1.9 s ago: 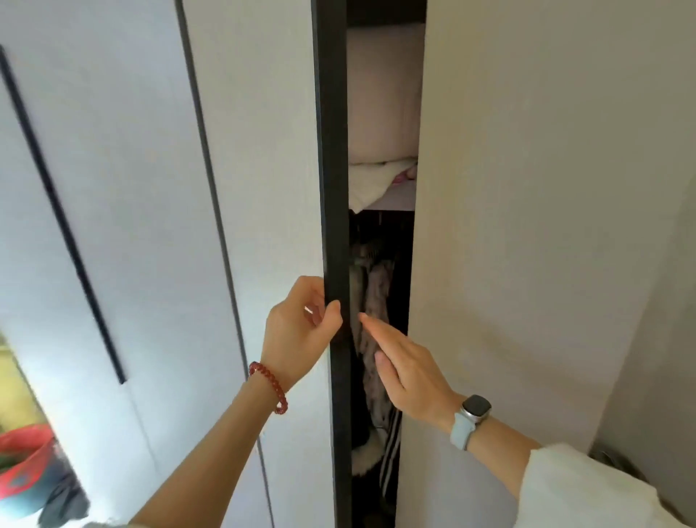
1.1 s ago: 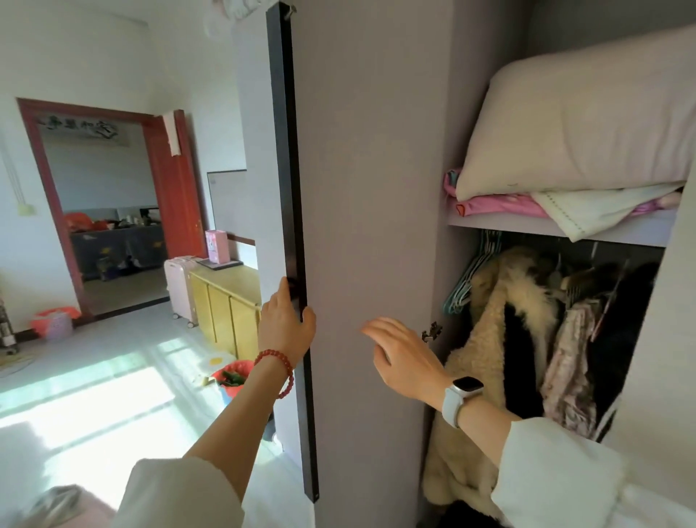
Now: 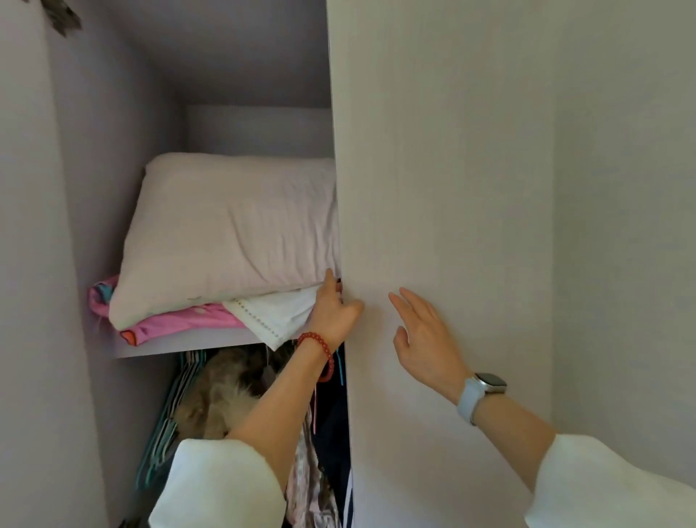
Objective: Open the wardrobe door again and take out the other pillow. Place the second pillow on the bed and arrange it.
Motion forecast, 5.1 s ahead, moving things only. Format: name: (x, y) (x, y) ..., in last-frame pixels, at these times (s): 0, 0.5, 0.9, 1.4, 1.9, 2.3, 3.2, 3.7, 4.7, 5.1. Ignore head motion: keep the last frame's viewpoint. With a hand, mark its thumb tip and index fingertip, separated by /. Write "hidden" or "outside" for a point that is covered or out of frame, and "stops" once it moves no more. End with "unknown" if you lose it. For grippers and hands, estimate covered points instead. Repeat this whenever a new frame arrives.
plain pale wardrobe door: (448, 261) (494, 323) (646, 333) outside (519, 72) stops
pink pillow with bow patch: (239, 229) (239, 229) (239, 229) (239, 229) (239, 229) (239, 229) (309, 206) (303, 198) (303, 323) outside
left hand: (359, 303)/(337, 269) (416, 348)/(443, 277) (629, 387)/outside outside (420, 252)/(433, 234) (312, 191)/(299, 174) (298, 160)/(288, 151) (257, 118)/(256, 127) (265, 156)/(276, 171) (458, 444)/(450, 430)
right hand: (400, 326)/(393, 290) (493, 381)/(481, 335) outside outside (541, 292)/(536, 255) (384, 219)/(385, 199) (338, 163)/(339, 127) (332, 131)/(344, 89) (409, 175)/(396, 179) (619, 505)/(586, 471)

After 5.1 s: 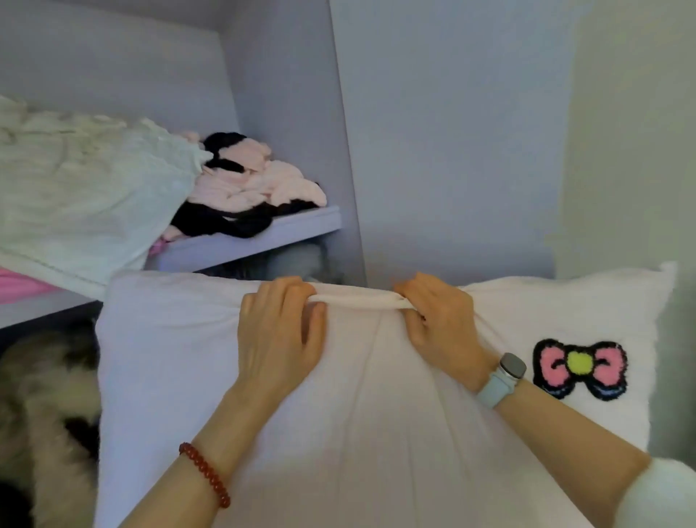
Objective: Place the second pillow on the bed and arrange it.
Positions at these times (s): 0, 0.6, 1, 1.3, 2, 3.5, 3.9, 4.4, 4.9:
pink pillow with bow patch: (375, 408) outside outside outside outside outside outside outside outside
left hand: (317, 303)/(310, 300) (657, 447)/(670, 450) outside outside outside outside outside outside outside
right hand: (409, 299)/(393, 293) outside outside outside outside unknown

